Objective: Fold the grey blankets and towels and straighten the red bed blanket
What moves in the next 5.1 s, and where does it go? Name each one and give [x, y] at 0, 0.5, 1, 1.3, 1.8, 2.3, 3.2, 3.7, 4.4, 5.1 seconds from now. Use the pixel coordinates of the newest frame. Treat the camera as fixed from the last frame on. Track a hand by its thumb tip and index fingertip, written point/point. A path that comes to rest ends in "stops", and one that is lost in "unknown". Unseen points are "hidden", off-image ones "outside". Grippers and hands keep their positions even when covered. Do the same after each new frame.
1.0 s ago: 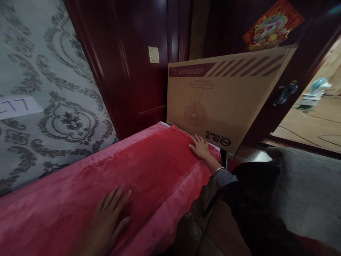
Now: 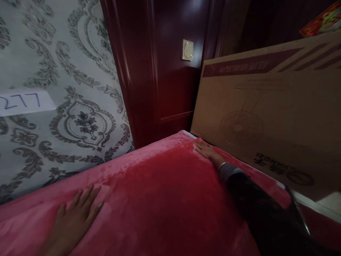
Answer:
red plush blanket: [128, 210] [116, 227] [126, 235] [133, 228] [133, 218] [129, 215] [130, 210] [111, 232] [103, 243] outside
left hand: [95, 205]/[99, 190] [58, 214]/[70, 206] [145, 185]/[143, 170] [148, 187]/[146, 173] [147, 184]/[146, 171] [146, 184]/[144, 170] [147, 183]/[142, 170] [144, 184]/[141, 170] outside outside
right hand: [195, 148]/[193, 143] [199, 146]/[197, 143] [165, 167]/[162, 159] [185, 154]/[184, 148] [206, 159]/[203, 152] [172, 167]/[168, 156] [217, 160]/[214, 154] [214, 184]/[212, 171] [249, 182]/[248, 170] [208, 218]/[203, 197]

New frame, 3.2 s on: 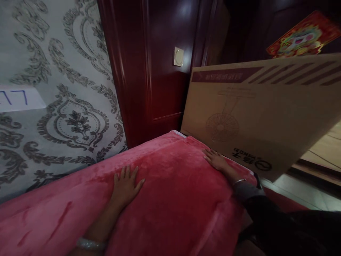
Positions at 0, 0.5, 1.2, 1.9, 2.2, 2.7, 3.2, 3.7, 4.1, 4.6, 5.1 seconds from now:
red plush blanket: [125, 206] [109, 227] [104, 235] outside outside outside outside outside outside outside outside
left hand: [142, 180]/[137, 168] [139, 180]/[135, 168] outside outside outside unknown
right hand: [203, 156]/[201, 150] [201, 176]/[199, 165] [228, 171]/[227, 162] [196, 203]/[192, 187] [202, 208]/[195, 193] outside/[169, 244] unknown

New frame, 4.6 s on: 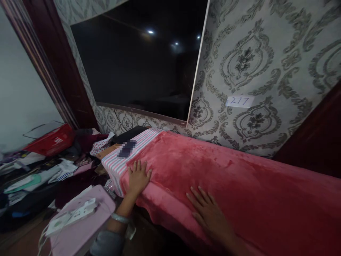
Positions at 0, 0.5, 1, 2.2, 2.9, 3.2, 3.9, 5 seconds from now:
red plush blanket: [221, 176] [224, 180] [228, 182] [236, 184] [226, 180] [225, 177] [230, 179] [239, 189]
left hand: [149, 171]/[145, 163] [172, 177]/[170, 165] [172, 175]/[170, 164] [228, 226]/[236, 212] [226, 221]/[233, 219] [224, 220]/[233, 219] [246, 250]/[253, 227] [193, 206]/[191, 189]
right hand: [192, 212]/[185, 195] [187, 201]/[184, 183] [228, 202]/[224, 185] [294, 253]/[279, 235] [261, 244]/[252, 225] [319, 250]/[317, 231] outside [230, 224]/[226, 205]

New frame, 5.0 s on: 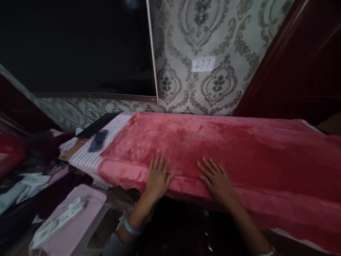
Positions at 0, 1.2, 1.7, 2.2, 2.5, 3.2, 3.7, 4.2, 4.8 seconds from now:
red plush blanket: [205, 148] [199, 147] [196, 147] [214, 149] [226, 145] [227, 144] [233, 147] [237, 148] [238, 150]
left hand: [172, 174]/[169, 161] [110, 165]/[107, 165] unknown
right hand: [201, 176]/[197, 163] [177, 177]/[171, 168] [175, 177]/[169, 166] [178, 170]/[174, 159] [209, 148]/[205, 142] [190, 122]/[189, 114] [202, 129]/[201, 122] [209, 133]/[207, 126] [211, 148]/[210, 134]

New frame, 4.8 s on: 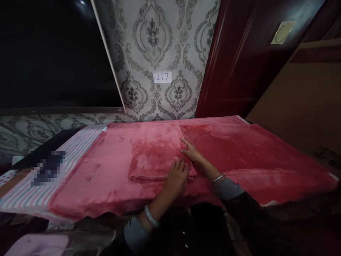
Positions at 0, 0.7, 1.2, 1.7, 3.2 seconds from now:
red plush blanket: [200, 148] [198, 149] [196, 149] [196, 147] [187, 148]
left hand: [185, 177]/[189, 166] [136, 169]/[129, 160] [135, 167]/[129, 159] [137, 153]/[132, 146] [156, 141]/[151, 133]
right hand: [180, 151]/[179, 138] [183, 162]/[183, 148] [184, 158]/[184, 147] [177, 147]/[177, 137] [168, 134]/[172, 129]

